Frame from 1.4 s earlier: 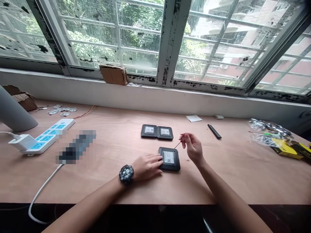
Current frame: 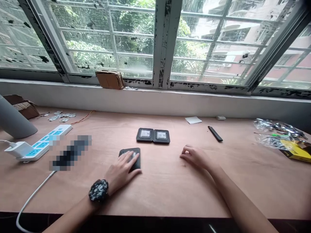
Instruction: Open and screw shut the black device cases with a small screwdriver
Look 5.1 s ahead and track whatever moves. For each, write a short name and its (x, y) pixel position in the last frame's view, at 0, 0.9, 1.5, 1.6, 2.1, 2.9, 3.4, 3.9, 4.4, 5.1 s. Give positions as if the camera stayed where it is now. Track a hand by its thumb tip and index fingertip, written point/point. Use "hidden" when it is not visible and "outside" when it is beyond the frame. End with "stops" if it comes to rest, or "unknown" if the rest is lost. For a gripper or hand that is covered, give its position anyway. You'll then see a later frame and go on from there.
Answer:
black device case with white label: (130, 159) (131, 132) (137, 134) (137, 135) (140, 134) stops
black device case with white label: (145, 135) (146, 134) (157, 136) stops
black case body with green circuit board: (161, 137) (163, 138) (168, 169) (169, 169) (169, 169) (169, 169) (169, 169) (169, 169) stops
black case lid with white label: (161, 135) (163, 136) (168, 166) (169, 167) (169, 167) (169, 167) (169, 167) (169, 167) (170, 164) (171, 165)
small screwdriver: (187, 153) (194, 157) (194, 157) (194, 157) (188, 143) (188, 142) (191, 144) (194, 146) (193, 146) (181, 150)
left hand: (141, 170)/(139, 154) (139, 141)/(141, 133) (148, 146)/(150, 135) (151, 152)/(154, 139) (149, 145)/(150, 133) (154, 143)/(153, 133) (155, 144)/(154, 133) (167, 170)/(163, 155) (161, 173)/(163, 147) (172, 185)/(169, 154)
right hand: (182, 155)/(184, 156) (162, 147)/(161, 129) (175, 177)/(173, 152) (185, 161)/(181, 148) (181, 143)/(180, 142) (183, 143)/(181, 141) (195, 138)/(194, 136) (200, 136)/(199, 137) (198, 138)/(196, 136) (184, 149)/(180, 147)

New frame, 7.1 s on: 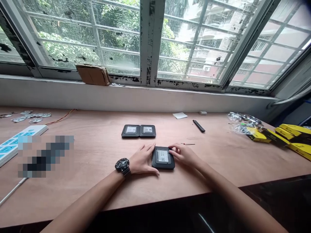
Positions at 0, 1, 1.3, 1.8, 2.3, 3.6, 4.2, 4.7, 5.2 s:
right hand: (171, 151)/(169, 148) (159, 151)/(166, 149) (162, 149)/(166, 148) (166, 150)/(167, 151) (162, 150)/(166, 149) (159, 148)/(166, 149) (160, 148)/(166, 149) (164, 146)/(167, 149) (162, 150)/(166, 151)

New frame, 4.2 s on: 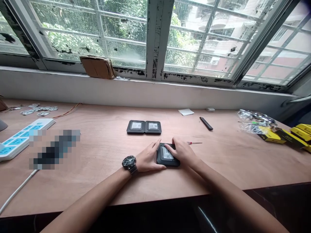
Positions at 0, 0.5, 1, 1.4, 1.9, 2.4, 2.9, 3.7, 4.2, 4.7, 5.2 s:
right hand: (166, 145)/(173, 146) (171, 143)/(173, 146) (168, 147)/(173, 148) (165, 146)/(171, 146) (171, 144)/(172, 147) (171, 139)/(173, 145) (172, 140)/(175, 148) (174, 145)/(173, 151) (174, 145)/(173, 150) (173, 141)/(175, 147) (173, 141)/(177, 146)

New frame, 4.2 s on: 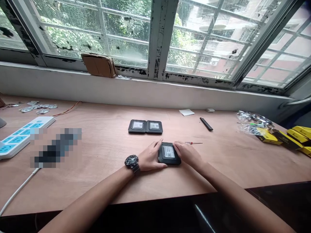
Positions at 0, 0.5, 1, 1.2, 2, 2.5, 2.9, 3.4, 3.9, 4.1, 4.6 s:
right hand: (175, 145)/(175, 150) (174, 140)/(176, 147) (174, 141)/(179, 145) (175, 141)/(179, 145) (174, 140)/(176, 146) (175, 142)/(179, 146) (175, 142)/(179, 146) (179, 140)/(178, 143) (181, 136)/(183, 137) (180, 135)/(180, 138) (173, 146)/(168, 141)

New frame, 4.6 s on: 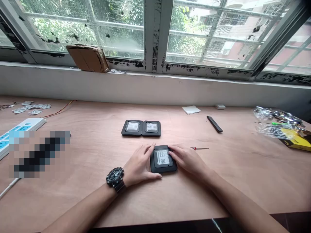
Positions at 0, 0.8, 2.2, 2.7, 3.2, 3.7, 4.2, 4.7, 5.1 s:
right hand: (171, 153)/(166, 147) (157, 156)/(166, 148) (167, 141)/(170, 148) (168, 141)/(171, 149) (170, 148)/(168, 152) (166, 147)/(168, 151) (167, 142)/(168, 149) (168, 142)/(174, 148) (169, 143)/(176, 146)

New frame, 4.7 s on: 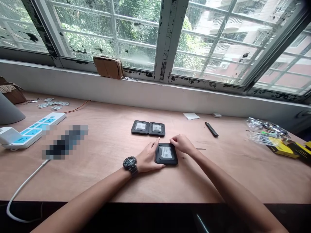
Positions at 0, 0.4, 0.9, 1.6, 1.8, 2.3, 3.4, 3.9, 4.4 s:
black case body with green circuit board: (166, 155) (167, 154) (167, 155) (167, 156) (168, 156) (146, 154) (146, 154) (150, 151) (150, 151)
black case lid with white label: (166, 152) (167, 153) (167, 152) (168, 152) (168, 152) (174, 147) (173, 154) stops
left hand: (164, 167)/(162, 137) (164, 167)/(162, 137) (164, 167)/(162, 137) (164, 169)/(161, 136) (165, 169)/(162, 136) (143, 176)/(137, 150) (136, 164)/(148, 141) (140, 167)/(139, 142) (139, 167)/(139, 145)
right hand: (171, 140)/(177, 145) (172, 141)/(178, 144) (168, 145)/(174, 145) (168, 151)/(172, 147) (168, 150)/(172, 146) (181, 147)/(179, 148) (185, 153)/(179, 154) (193, 171)/(190, 151) (189, 173)/(187, 150)

